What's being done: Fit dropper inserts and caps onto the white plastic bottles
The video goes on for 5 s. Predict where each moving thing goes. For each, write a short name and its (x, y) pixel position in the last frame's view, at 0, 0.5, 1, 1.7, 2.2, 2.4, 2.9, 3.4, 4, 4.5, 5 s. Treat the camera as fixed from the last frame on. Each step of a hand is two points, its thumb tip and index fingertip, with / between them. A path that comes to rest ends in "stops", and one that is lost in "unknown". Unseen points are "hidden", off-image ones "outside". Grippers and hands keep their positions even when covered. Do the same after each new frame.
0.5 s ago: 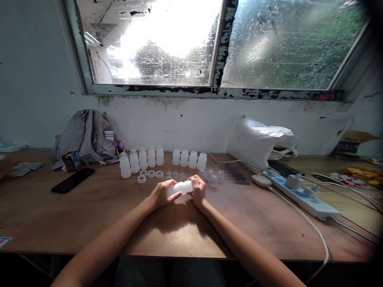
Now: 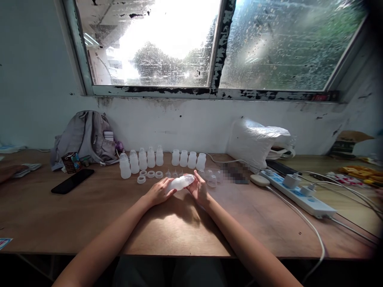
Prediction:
white plastic baby bottle: (178, 184) (176, 191) (175, 194) (173, 184) (174, 163) (170, 156) (168, 157) stops
clear plastic bottle cap: (190, 179) (193, 191) (193, 194) (173, 169) (172, 150) (169, 145) (168, 147) stops
white plastic screw ring: (141, 179) (141, 179) (141, 179) (141, 179) (141, 179) (141, 179) (141, 179) (141, 179) (139, 179) (158, 172) (171, 176)
clear silicone nipple: hidden hidden hidden hidden (169, 179) (169, 179) (169, 179) (169, 179) (169, 178) (179, 177) (178, 177)
left hand: (176, 190)/(176, 180) (176, 197)/(179, 185) (177, 202)/(180, 188) (174, 178)/(170, 165) (175, 153)/(174, 148) (173, 147)/(172, 142) (172, 149)/(170, 146) (171, 149)/(170, 142) (145, 179)/(143, 176) (160, 174)/(159, 166) (170, 174)/(172, 173)
right hand: (196, 171)/(186, 175) (192, 171)/(184, 183) (191, 172)/(185, 186) (196, 171)/(190, 175) (194, 172)/(188, 176) (192, 173)/(188, 177) (189, 174)/(184, 180) (186, 175)/(182, 180) (169, 179)/(171, 179) (176, 180)/(177, 177) (178, 180)/(176, 173)

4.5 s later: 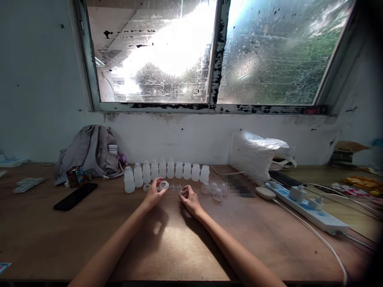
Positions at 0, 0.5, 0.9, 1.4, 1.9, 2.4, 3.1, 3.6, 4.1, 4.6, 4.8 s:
white plastic screw ring: (163, 186) (177, 190) (178, 193) (177, 194) (179, 193) (182, 195) (185, 195) (184, 194) (177, 194) (169, 189) (165, 187)
clear silicone nipple: (184, 191) (183, 191) (180, 192) (179, 194) (179, 193) (182, 194) (185, 195) (184, 193) (177, 194) (170, 188) (165, 187)
left hand: (166, 188)/(163, 180) (176, 188)/(177, 187) (178, 190)/(180, 190) (177, 189)/(180, 190) (176, 189)/(180, 190) (180, 191)/(184, 191) (183, 194)/(187, 193) (184, 196)/(184, 186) (176, 192)/(178, 191) (170, 188)/(168, 185) (166, 185)/(164, 183)
right hand: (181, 194)/(182, 191) (184, 194)/(181, 187) (180, 194)/(177, 190) (181, 198)/(176, 191) (186, 192)/(184, 187) (183, 194)/(184, 193) (185, 194)/(187, 196) (184, 194)/(186, 194) (182, 193)/(180, 191) (187, 184)/(185, 180) (183, 173)/(182, 165)

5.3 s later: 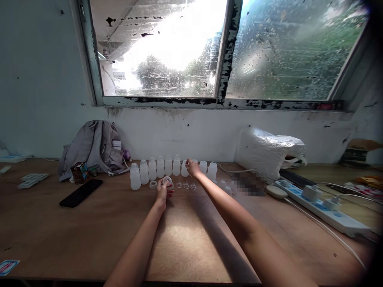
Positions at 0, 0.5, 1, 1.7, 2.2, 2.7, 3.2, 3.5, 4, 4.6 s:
white plastic baby bottle: (185, 168) (192, 194) (192, 193) (197, 192) (197, 195) (195, 195) (196, 201) (196, 200) (195, 198) (190, 205)
white plastic screw ring: (167, 182) (171, 183) (177, 184) (185, 185) (185, 187) (186, 185) (185, 185) (185, 185) (183, 189) (182, 195)
clear silicone nipple: (167, 182) (171, 183) (177, 184) hidden hidden (183, 181) (181, 180) (182, 180) hidden hidden
left hand: (168, 181)/(167, 179) (167, 181)/(169, 181) (175, 181)/(175, 181) (185, 188)/(184, 181) (187, 192)/(184, 186) (185, 185)/(183, 185) (181, 183)/(179, 181) (181, 183)/(182, 181) (185, 186)/(183, 183) (187, 189)/(186, 189)
right hand: (187, 165)/(185, 164) (195, 183)/(194, 181) (189, 200)/(190, 187) (197, 197)/(195, 183) (195, 199)/(194, 185) (192, 200)/(191, 189) (193, 198)/(189, 199) (192, 199)/(189, 196) (194, 200)/(190, 193) (187, 211)/(185, 198)

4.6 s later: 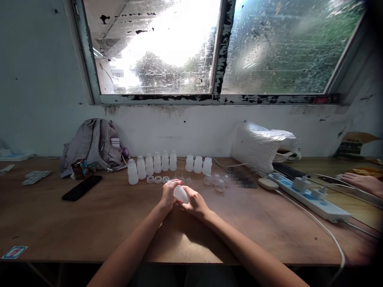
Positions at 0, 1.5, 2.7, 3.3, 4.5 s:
white plastic baby bottle: (181, 195) (187, 188) (181, 187) (185, 191) (188, 196)
white plastic screw ring: (176, 187) (182, 175) (189, 184) (196, 190) (197, 194)
clear silicone nipple: hidden (180, 170) (194, 183) (201, 190) hidden
clear plastic bottle cap: (220, 186) (220, 186) (200, 181) (201, 190) (200, 194)
left hand: (180, 181)/(179, 182) (183, 182)/(186, 183) (186, 193)/(183, 184) (189, 198)/(188, 187) (192, 201)/(188, 189)
right hand: (180, 201)/(179, 190) (192, 180)/(183, 186) (202, 176)/(202, 179) (200, 177)/(202, 189) (197, 183)/(201, 192)

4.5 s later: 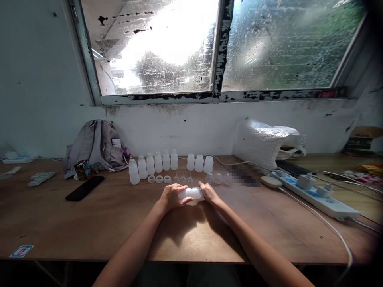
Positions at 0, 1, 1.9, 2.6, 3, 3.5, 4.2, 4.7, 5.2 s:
white plastic baby bottle: (189, 195) (187, 168) (182, 161) stops
white plastic screw ring: (197, 193) (196, 162) (182, 154) stops
white plastic screw ring: (168, 179) (168, 179) (168, 179) (166, 181) (176, 181) (176, 184) (179, 183) (183, 184) (184, 186)
clear silicone nipple: (190, 179) (190, 179) (190, 179) (190, 180) (184, 178) (178, 183) (179, 183) (183, 183) (184, 185)
clear plastic bottle cap: (201, 193) (199, 160) (182, 151) stops
left hand: (192, 200)/(189, 188) (178, 186)/(173, 172) (170, 185)/(168, 178) (175, 186)/(172, 187) (173, 176)/(175, 181) (175, 177)/(176, 181) (178, 179)/(179, 181) (182, 182)/(183, 182) (182, 181)/(184, 183)
right hand: (198, 182)/(202, 191) (194, 162)/(196, 156) (180, 155)/(183, 150) (189, 179)/(191, 176) (187, 181)/(183, 174) (182, 186)/(176, 178) (182, 184)/(183, 178) (184, 185)/(186, 184) (185, 185)/(187, 185)

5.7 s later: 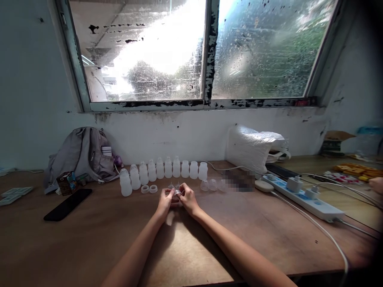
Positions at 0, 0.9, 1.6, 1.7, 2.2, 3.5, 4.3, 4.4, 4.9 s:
white plastic baby bottle: (185, 169) (184, 169) (187, 189) (185, 189) (185, 187) (184, 198) (180, 195) (182, 197) (184, 193)
white plastic screw ring: (177, 194) (169, 196) (168, 197) (168, 196) (170, 189) (173, 189) (171, 195) (172, 192) (174, 183)
clear silicone nipple: (177, 193) (169, 194) (168, 196) (168, 196) hidden hidden hidden hidden (170, 180)
left hand: (175, 188)/(174, 190) (171, 194)/(170, 191) (172, 196)/(168, 195) (172, 196)/(169, 194) (169, 187)/(170, 187) (169, 186)/(172, 185) (172, 188)/(170, 194) (173, 188)/(171, 190) (170, 186)/(169, 183)
right hand: (179, 193)/(180, 192) (186, 169)/(185, 164) (188, 183)/(189, 179) (187, 186)/(189, 176) (187, 194)/(187, 185) (182, 196)/(181, 198) (185, 200)/(179, 190) (182, 200)/(181, 195) (182, 196)/(182, 193)

